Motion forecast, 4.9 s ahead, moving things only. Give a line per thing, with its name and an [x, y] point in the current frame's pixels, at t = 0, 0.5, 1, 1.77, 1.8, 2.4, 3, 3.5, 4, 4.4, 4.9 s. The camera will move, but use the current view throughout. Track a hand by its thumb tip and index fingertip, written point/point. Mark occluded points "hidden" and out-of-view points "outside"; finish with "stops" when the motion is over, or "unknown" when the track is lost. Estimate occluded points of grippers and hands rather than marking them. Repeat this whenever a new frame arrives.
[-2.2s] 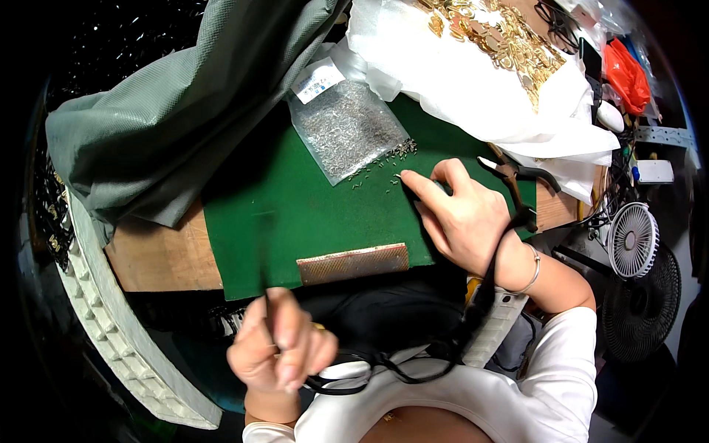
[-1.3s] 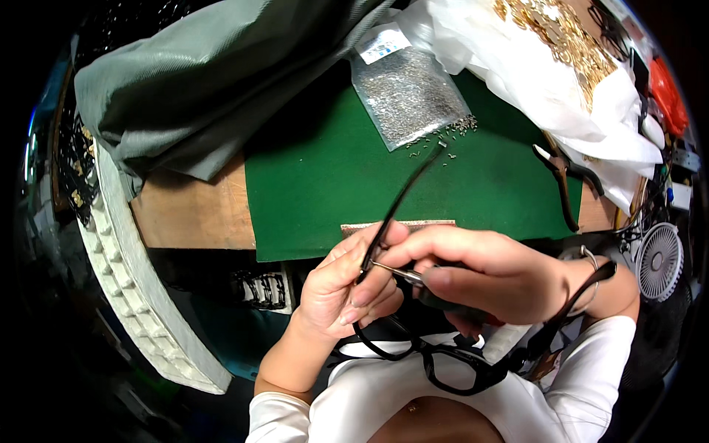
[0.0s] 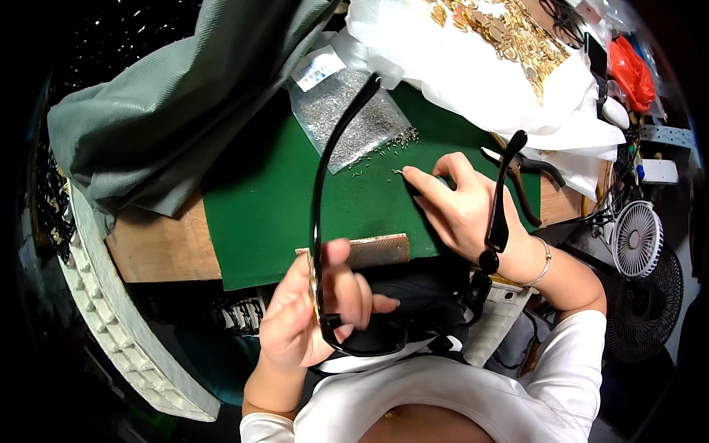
black eyeglass frame: [415, 332] [393, 333] [387, 328] [391, 338] [394, 337] [403, 338] [280, 277] [268, 277] [295, 276] [329, 279] [330, 271]
green electric screwdriver: [448, 184] [446, 185] [448, 187] [391, 312] [394, 312] [411, 313] [441, 211] [502, 29] [555, 78] [465, 259] [440, 239]
gold temple ornament: [315, 290] [325, 287] [313, 282] [321, 290] [324, 291] [333, 282] hidden hidden hidden hidden hidden
gold temple ornament: hidden hidden hidden hidden hidden hidden hidden hidden [494, 78] [390, 289] [377, 292]
left hand: [301, 287]/[351, 244] [303, 280]/[352, 254] [298, 269]/[341, 242] [307, 273]/[346, 249] [309, 272]/[348, 249] [318, 264]/[359, 245] [235, 256]/[221, 222] [318, 329]/[259, 303] [344, 332]/[321, 298] [370, 308]/[370, 269] [377, 290]/[382, 271]
right hand: [431, 202]/[418, 176] [430, 201]/[417, 175] [435, 201]/[418, 171] [364, 296]/[348, 301] [367, 296]/[352, 302] [373, 285]/[361, 282] [423, 222]/[421, 199] [498, 43]/[506, 44] [521, 90]/[522, 88] [406, 296]/[418, 276] [381, 282]/[383, 224]

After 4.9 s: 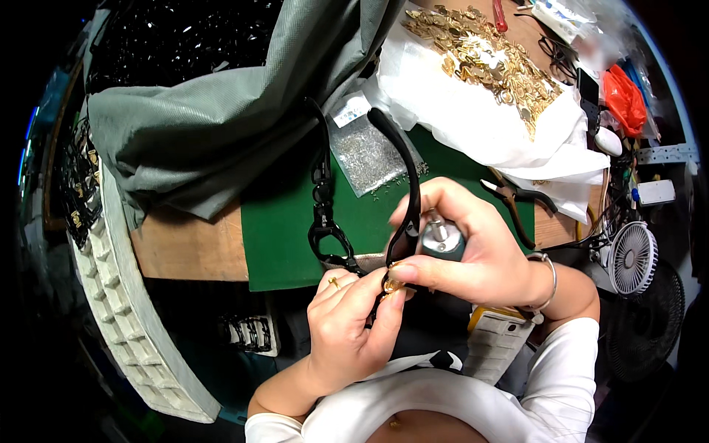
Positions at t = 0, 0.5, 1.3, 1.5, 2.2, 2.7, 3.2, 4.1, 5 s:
black eyeglass frame: [354, 268] [313, 299] [340, 296] [396, 352] [397, 366] [399, 363] [397, 363] [400, 350] [404, 354]
green electric screwdriver: [442, 240] [455, 239] [458, 211] [452, 215] [425, 296] [417, 317] [431, 291] [440, 214] [409, 309]
gold temple ornament: [392, 284] [253, 315] [265, 331] [317, 340] hidden hidden hidden [332, 290] [346, 293]
left hand: [392, 286]/[396, 270] [285, 327]/[295, 306] [245, 300]/[270, 301] [306, 303]/[329, 311] [334, 273]/[368, 258] [339, 270]/[374, 257] [335, 266]/[371, 264] [332, 270]/[376, 247] [338, 273]/[374, 251]
right hand: [397, 272]/[400, 228] [425, 261]/[419, 216] [446, 227]/[435, 204] [445, 230]/[431, 206] [411, 295]/[385, 281] [391, 295]/[378, 296] [413, 289]/[394, 273] [447, 228]/[426, 201] [386, 297]/[369, 298]

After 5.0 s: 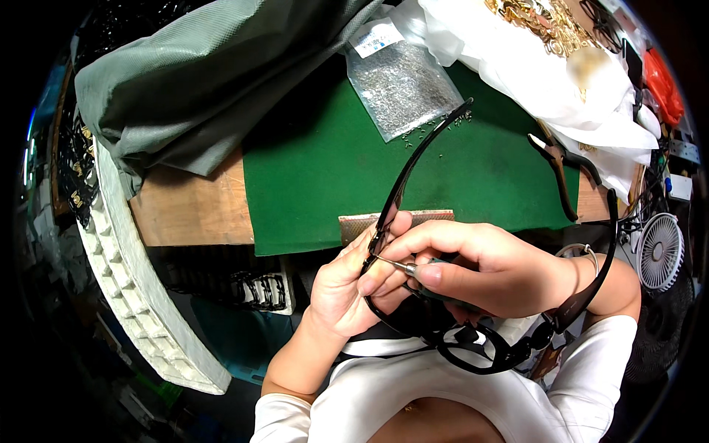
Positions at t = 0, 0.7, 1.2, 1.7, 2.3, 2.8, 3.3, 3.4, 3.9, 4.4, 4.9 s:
black eyeglass frame: [433, 336] [443, 318] [192, 238] [165, 246] stops
black eyeglass frame: hidden hidden hidden hidden hidden hidden hidden hidden [337, 263] [355, 233] [361, 241]
green electric screwdriver: [449, 288] [453, 276] [457, 181] [467, 163] [504, 143] [498, 158] [496, 161] [515, 153] [529, 30] [643, 107] [506, 228]
gold temple ornament: hidden hidden [205, 172] hidden hidden hidden hidden [187, 187] stops
gold temple ornament: [368, 257] [382, 242] hidden hidden hidden hidden hidden hidden [144, 239] stops
gold temple ornament: hidden hidden hidden hidden hidden hidden hidden hidden [509, 18] [577, 85] [420, 248]
left hand: [360, 236]/[405, 210] [376, 231]/[404, 203] [149, 246]/[147, 236] [166, 34]/[160, 8] unknown
right hand: [422, 272]/[399, 270] [429, 245]/[408, 239] [441, 190]/[435, 168] [447, 176]/[437, 156] [479, 148]/[463, 128] [477, 162]/[459, 147] [483, 165]/[474, 151] [506, 151]/[498, 138] [527, 30]/[532, 28] [595, 83]/[584, 74] [437, 238]/[448, 208]

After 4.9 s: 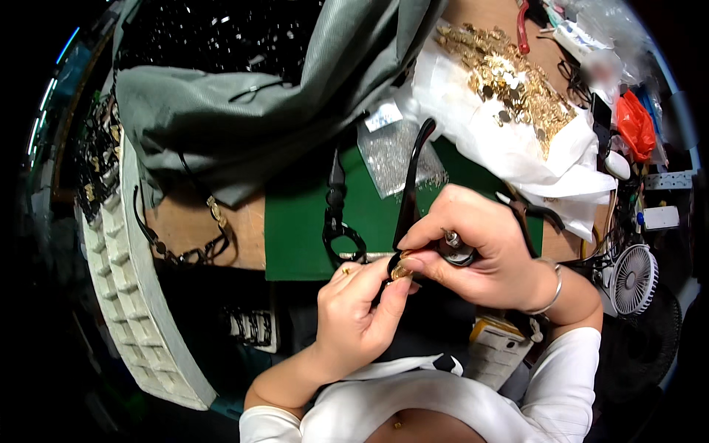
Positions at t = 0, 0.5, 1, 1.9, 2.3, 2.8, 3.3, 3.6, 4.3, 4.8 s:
black eyeglass frame: [360, 266] [369, 262] [365, 270] [422, 326] [411, 328] [404, 340] [406, 342] [410, 343] [439, 324] [413, 321]
green electric screwdriver: [459, 251] [450, 237] [429, 228] [451, 214] [444, 215] [422, 299] [421, 303] [424, 302] [455, 219] [447, 222]
gold temple ornament: [402, 269] [399, 277] [309, 271] [358, 294] [350, 286] [355, 285] [360, 283] [362, 282] [377, 283] [359, 265]
left hand: [403, 280]/[407, 259] [401, 282]/[408, 268] [307, 287]/[327, 264] [350, 267]/[366, 286] [341, 261]/[379, 243] [348, 260]/[382, 247] [352, 260]/[387, 249] [356, 258]/[390, 248] [363, 258]/[394, 258] [348, 257]/[386, 239]
right hand: [413, 260]/[420, 239] [409, 268]/[423, 242] [421, 245]/[428, 199] [446, 231]/[432, 200] [441, 229]/[429, 201] [406, 281]/[379, 283] [407, 279]/[385, 282] [402, 280]/[382, 278] [448, 230]/[437, 209] [449, 235]/[433, 207]

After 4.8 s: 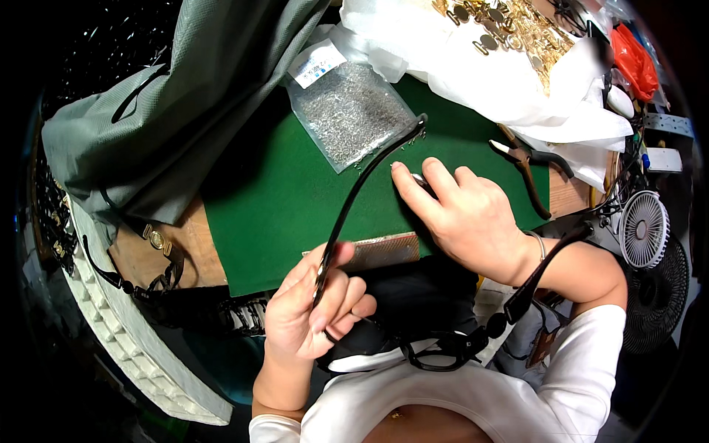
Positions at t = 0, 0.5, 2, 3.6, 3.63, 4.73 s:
black eyeglass frame: [399, 339] [395, 346] [297, 317] [325, 283] [323, 280] [305, 303]
green electric screwdriver: [429, 187] [403, 308] [495, 144] [442, 249] [441, 243] [450, 184]
gold temple ornament: hidden hidden hidden [369, 302] [368, 298] [244, 345]
left hand: [302, 269]/[348, 234] [303, 268]/[347, 237] [359, 322]/[313, 304] [376, 294]/[375, 276] [378, 291]/[376, 273] [230, 345]/[236, 302]
right hand: [434, 202]/[408, 171] [381, 301]/[350, 295] [474, 143]/[481, 125] [374, 300]/[412, 210] [373, 300]/[407, 210] [446, 201]/[436, 162]

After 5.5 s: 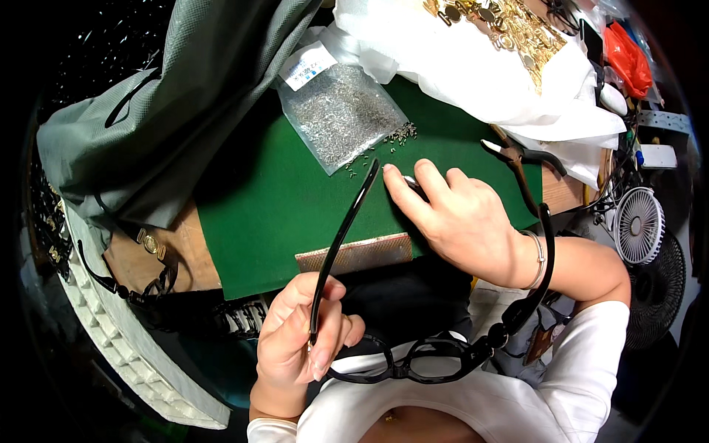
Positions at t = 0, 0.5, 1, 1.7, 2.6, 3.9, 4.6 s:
black eyeglass frame: [399, 367] [390, 376] [392, 373] [406, 367] [388, 348] [403, 349] [169, 309]
green electric screwdriver: [419, 188] [398, 326] [406, 326] [423, 307] [434, 170] [407, 314] [418, 193]
gold temple ornament: [310, 343] [306, 317] [317, 315] [329, 313] [301, 268] [328, 286] hidden
left hand: [293, 300]/[333, 289] [292, 285]/[329, 264] [307, 279]/[348, 258] [322, 268]/[365, 248] [290, 259]/[330, 216] [311, 267]/[351, 238] [149, 336]/[139, 320]
right hand: [433, 206]/[402, 171] [368, 318]/[343, 319] [376, 306]/[356, 303] [387, 294]/[370, 288] [432, 189]/[414, 157] [374, 291]/[359, 285] [402, 200]/[397, 187]

